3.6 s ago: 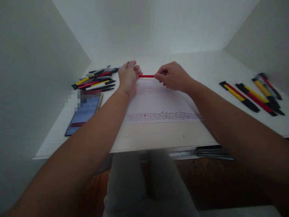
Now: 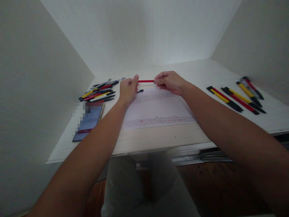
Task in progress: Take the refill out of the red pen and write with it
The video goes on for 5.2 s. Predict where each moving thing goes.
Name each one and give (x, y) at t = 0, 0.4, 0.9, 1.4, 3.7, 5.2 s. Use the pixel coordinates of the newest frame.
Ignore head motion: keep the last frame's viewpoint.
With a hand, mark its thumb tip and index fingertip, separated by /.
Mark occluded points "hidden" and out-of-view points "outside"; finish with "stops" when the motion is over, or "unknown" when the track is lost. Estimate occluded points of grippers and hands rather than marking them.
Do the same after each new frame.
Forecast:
red pen barrel: (145, 81) (145, 83) (144, 81) (138, 82) hidden hidden
thin pen refill: hidden hidden (154, 81) (158, 83) (150, 86) (152, 85)
left hand: (139, 75)/(137, 87) (140, 76)/(137, 87) (137, 76)/(137, 86) (133, 80)/(130, 80) (144, 88)/(144, 88) (145, 85)/(143, 83)
right hand: (154, 83)/(156, 81) (152, 77)/(155, 83) (155, 84)/(157, 82) (161, 83)/(163, 82) unknown

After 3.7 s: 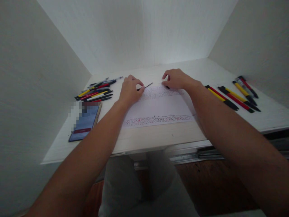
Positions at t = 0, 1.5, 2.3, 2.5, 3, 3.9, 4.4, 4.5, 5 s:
thin pen refill: (148, 86) (150, 85) (153, 74) (156, 70) (163, 62) (171, 87) stops
left hand: (142, 87)/(142, 87) (143, 84)/(141, 82) (146, 83)/(146, 86) (145, 85)/(145, 88) (143, 92)/(143, 94) (162, 104)/(159, 97) stops

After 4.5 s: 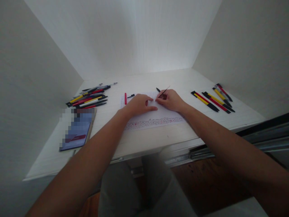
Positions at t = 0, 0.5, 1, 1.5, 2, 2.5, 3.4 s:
thin pen refill: (163, 93) (163, 93) (163, 93) (162, 93) (162, 93) (163, 93) (150, 110)
left hand: (156, 109)/(153, 102) (156, 109)/(153, 102) (156, 109)/(153, 102) (156, 109)/(153, 102) (156, 109)/(153, 103) (154, 106)/(153, 102) (149, 104)/(152, 101)
right hand: (156, 101)/(158, 101) (156, 101)/(158, 101) (156, 100)/(158, 101) (157, 100)/(158, 101) (156, 101)/(158, 102) (156, 100)/(158, 100) (143, 120)/(144, 118)

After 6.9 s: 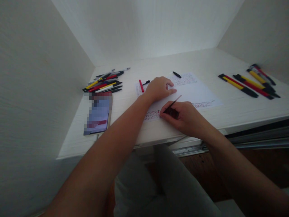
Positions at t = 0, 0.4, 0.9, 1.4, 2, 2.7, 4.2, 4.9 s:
thin pen refill: (171, 105) (170, 105) (167, 105) (166, 104) (166, 104) (167, 105) (170, 104) (183, 96)
left hand: (174, 91)/(172, 87) (173, 91)/(172, 87) (173, 90)/(172, 87) (173, 90)/(172, 87) (173, 90)/(172, 87) (174, 91)/(173, 88) (174, 91)/(172, 87) (177, 57)/(176, 66)
right hand: (163, 115)/(163, 117) (162, 115)/(164, 117) (163, 113)/(161, 113) (163, 113)/(162, 114) (163, 114)/(163, 115) (163, 116)/(162, 115) (164, 115)/(165, 116) (169, 106)/(170, 104)

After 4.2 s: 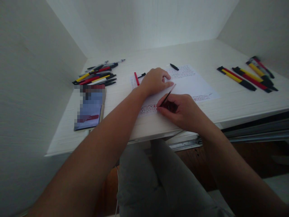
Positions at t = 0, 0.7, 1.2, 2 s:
thin pen refill: (166, 98) (180, 88) (226, 175) hidden
left hand: (171, 84)/(170, 81) (174, 43)/(173, 54) unknown
right hand: (159, 109)/(161, 110) (165, 99)/(167, 97) (197, 193)/(194, 187) unknown

